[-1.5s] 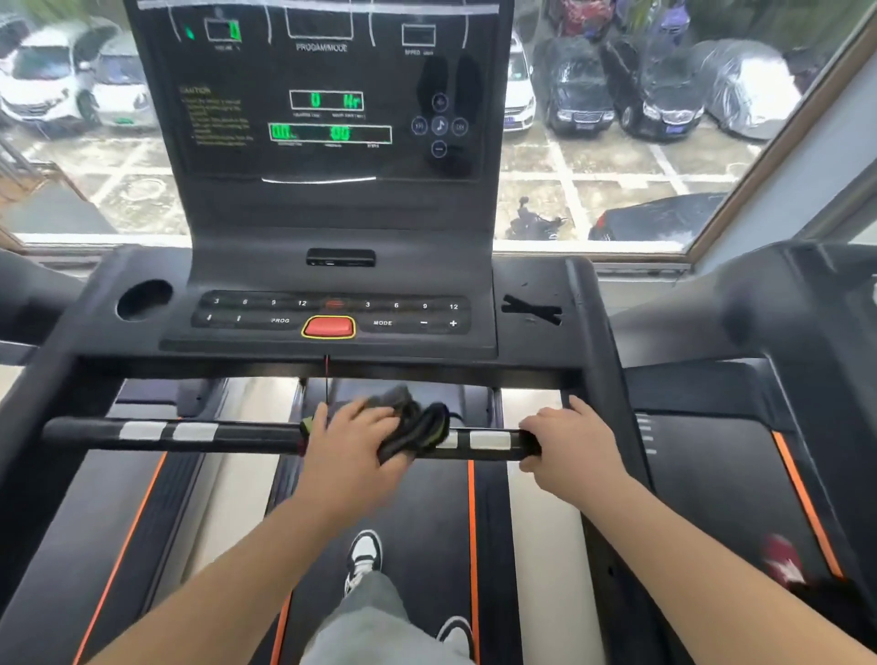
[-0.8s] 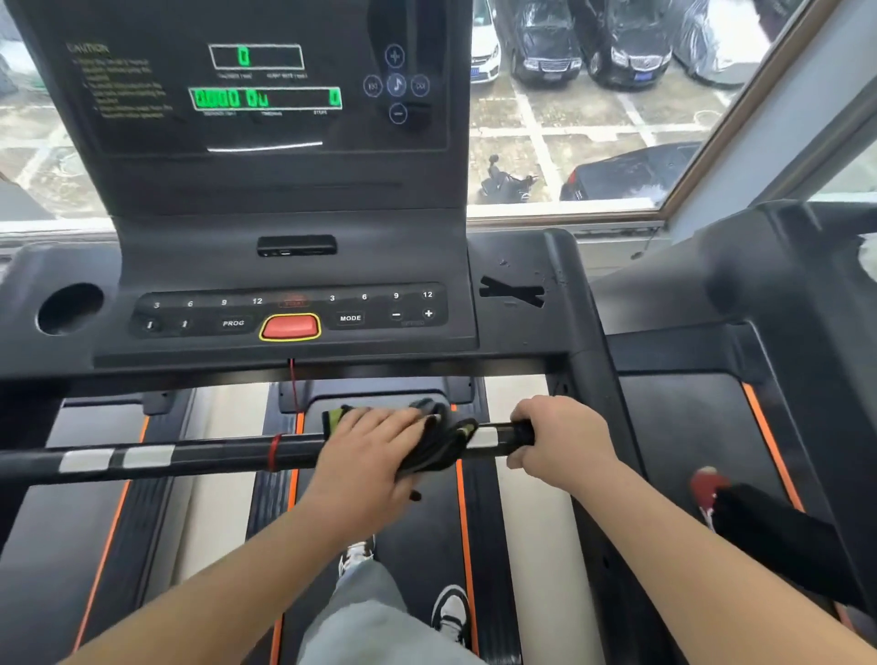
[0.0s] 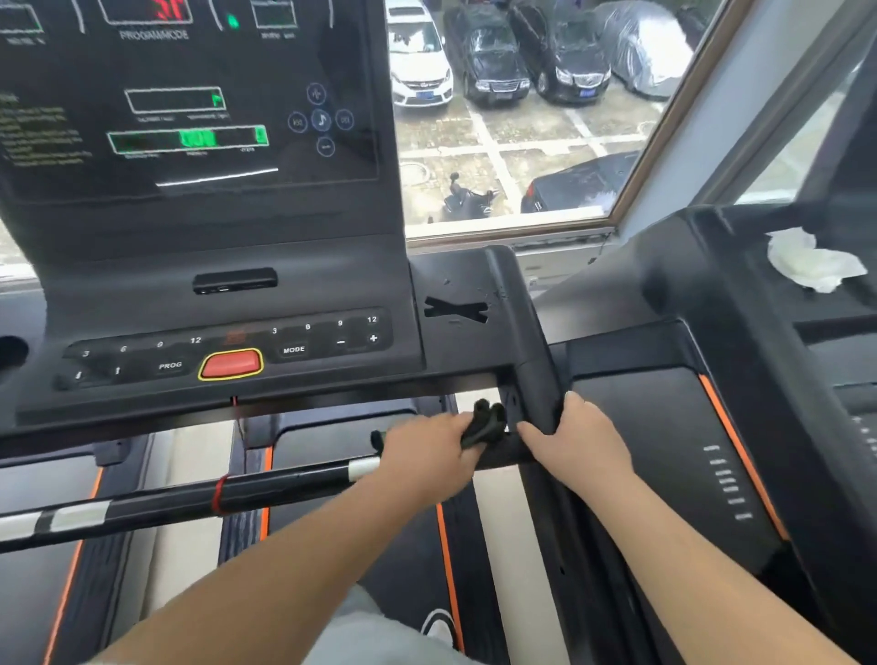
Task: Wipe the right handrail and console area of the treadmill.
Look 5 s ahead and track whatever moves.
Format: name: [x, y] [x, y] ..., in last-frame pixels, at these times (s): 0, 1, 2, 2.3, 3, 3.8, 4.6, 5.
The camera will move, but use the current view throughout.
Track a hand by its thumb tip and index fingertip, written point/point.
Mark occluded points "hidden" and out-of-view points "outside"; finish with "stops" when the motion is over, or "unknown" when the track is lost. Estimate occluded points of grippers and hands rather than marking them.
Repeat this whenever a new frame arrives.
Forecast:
dark gray and green cloth: [476, 426] [488, 457] [481, 486] [378, 561] [310, 518] [379, 449] [502, 434] [509, 426]
left hand: [476, 441]/[465, 434] [506, 415]/[495, 431] [477, 556]/[490, 507] [349, 534]/[366, 536] [292, 502]/[295, 487] [385, 473]/[377, 458] [496, 492]/[495, 450] [496, 441]/[495, 422]
right hand: [519, 424]/[558, 419] [524, 413]/[562, 411] [522, 419]/[564, 410] [459, 465]/[467, 414] [447, 465]/[452, 453] [498, 447]/[495, 416] [548, 449]/[570, 429] [549, 450]/[572, 429]

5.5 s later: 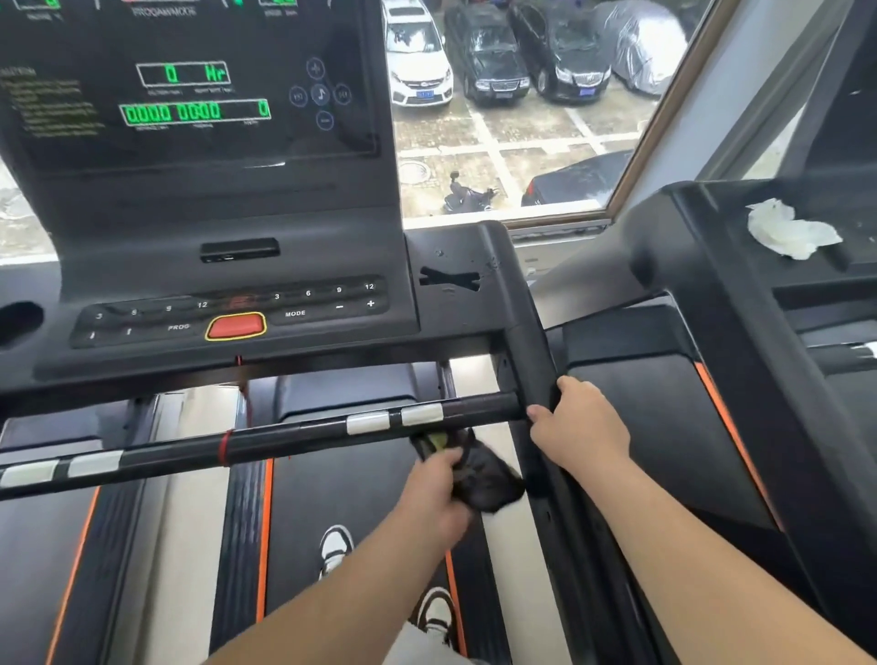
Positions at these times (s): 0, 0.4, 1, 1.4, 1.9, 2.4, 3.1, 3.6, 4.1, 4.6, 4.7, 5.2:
dark gray and green cloth: [477, 470] [486, 456] [491, 431] [504, 393] [442, 377] [465, 265] [472, 238] [474, 234] [476, 258] [472, 260] [473, 246] [463, 262]
left hand: [461, 458]/[469, 455] [479, 455]/[491, 449] [475, 420]/[494, 413] [478, 420]/[493, 388] [421, 329]/[426, 331] [465, 318]/[482, 273] [470, 263]/[485, 231] [460, 254]/[480, 223] [470, 281]/[492, 247] [457, 284]/[475, 249] [467, 264]/[475, 233] [463, 290]/[472, 250]
right hand: [534, 404]/[558, 391] [534, 404]/[555, 394] [534, 402]/[559, 386] [534, 403]/[554, 395] [518, 340]/[547, 336] [505, 305]/[516, 290] [494, 298]/[523, 283] [496, 299]/[527, 281] [504, 304]/[520, 289] [502, 293]/[526, 274] stops

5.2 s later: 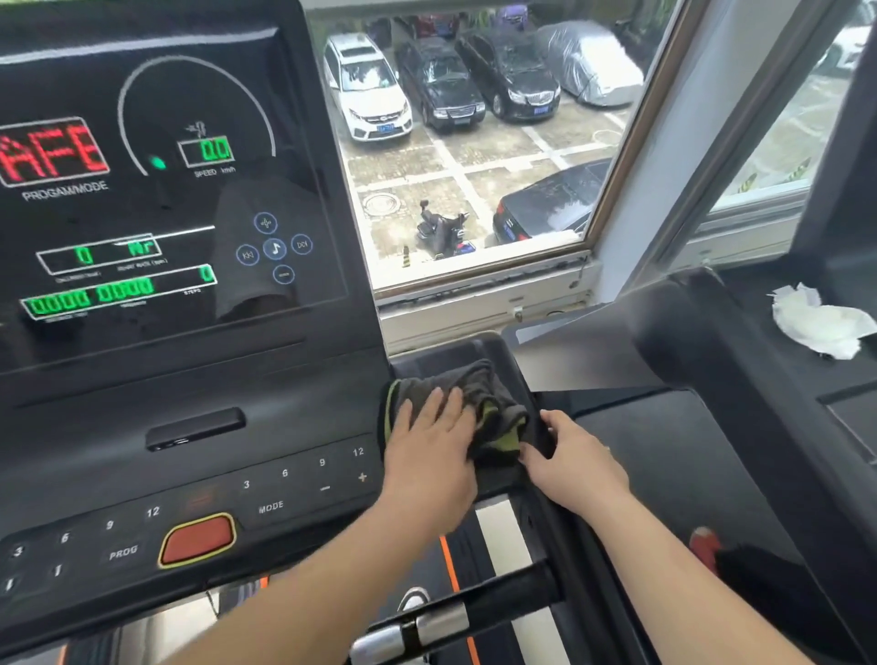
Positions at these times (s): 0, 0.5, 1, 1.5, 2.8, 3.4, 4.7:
dark gray and green cloth: [466, 409] [486, 410] [546, 441] [572, 465] [575, 494] [533, 412] outside
left hand: [471, 446]/[474, 391] [492, 459]/[504, 401] [530, 480]/[564, 452] [579, 543]/[636, 518] [518, 558]/[509, 571] [484, 513]/[490, 530] outside
right hand: [521, 441]/[536, 408] [527, 456]/[530, 417] [558, 566]/[583, 525] [604, 524]/[605, 474] [557, 511]/[592, 523] [516, 424]/[552, 401] outside

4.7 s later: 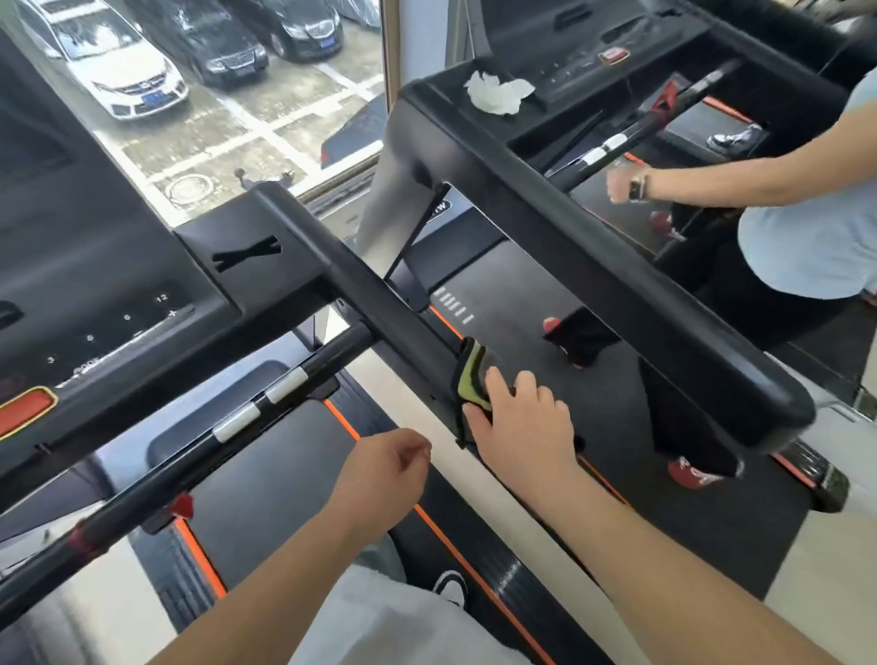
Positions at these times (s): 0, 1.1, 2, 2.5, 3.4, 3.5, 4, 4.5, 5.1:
dark gray and green cloth: [482, 387] [589, 482] [612, 508] [447, 346] [450, 352] [447, 352] [462, 359] [402, 336] [409, 372]
left hand: [420, 449]/[436, 451] [505, 513]/[513, 531] [493, 542]/[509, 556] [373, 491]/[384, 504] [385, 438]/[388, 421] [393, 405]/[388, 377] [494, 378]/[479, 349] [404, 337]/[360, 350] [389, 359]/[384, 365]
right hand: [471, 415]/[498, 386] [578, 500]/[594, 478] [588, 529]/[618, 491] [415, 368]/[441, 327] [428, 413]/[420, 353] [425, 418]/[426, 350] [554, 405]/[544, 387] [481, 396]/[489, 400] [545, 411]/[540, 425]

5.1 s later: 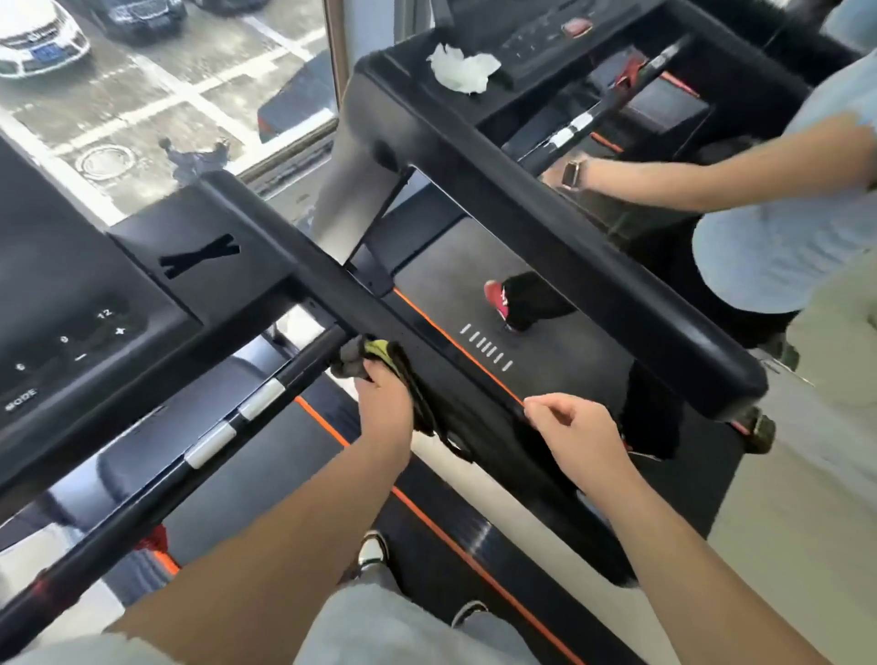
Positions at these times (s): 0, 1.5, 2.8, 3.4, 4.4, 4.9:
dark gray and green cloth: [391, 373] [532, 425] [580, 471] [614, 499] [380, 313] [493, 404]
left hand: [370, 362]/[363, 366] [596, 481]/[560, 453] [559, 417]/[574, 413] [576, 445]/[592, 441] [353, 401]/[362, 381] [442, 429]/[462, 431]
right hand: [532, 406]/[527, 419] [610, 417]/[603, 423] [593, 475]/[594, 473] [609, 523]/[635, 508] [365, 343]/[410, 311] [475, 447]/[508, 404]

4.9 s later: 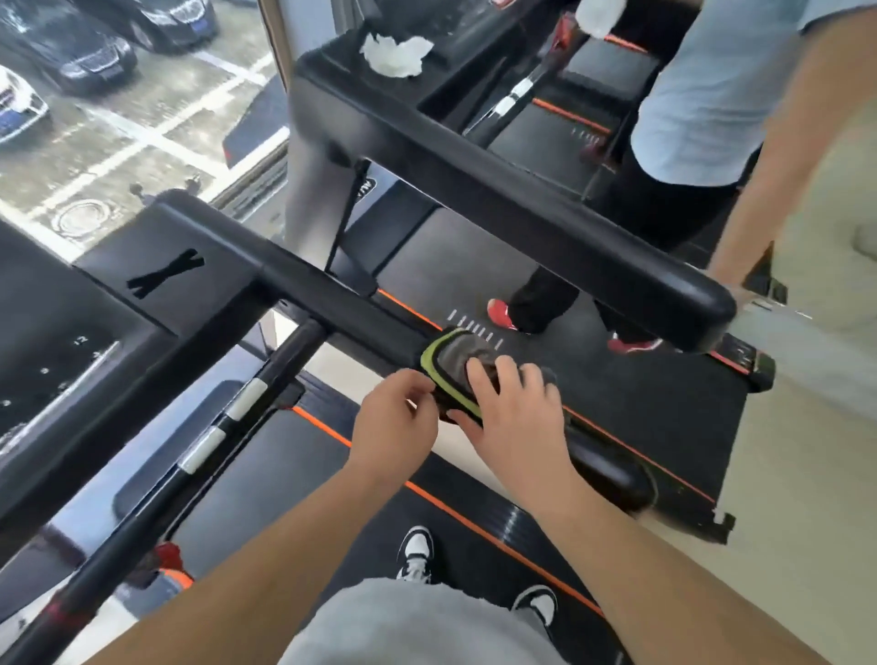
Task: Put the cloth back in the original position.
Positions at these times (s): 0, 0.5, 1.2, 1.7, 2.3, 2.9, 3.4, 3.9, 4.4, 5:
dark gray and green cloth: [469, 366] [609, 457] [670, 628] outside outside outside outside outside outside outside
left hand: [422, 397]/[440, 395] [503, 474]/[523, 472] [580, 599]/[588, 594] outside outside outside outside outside outside outside
right hand: [458, 410]/[483, 364] [603, 506]/[624, 469] [663, 593]/[651, 561] outside outside unknown

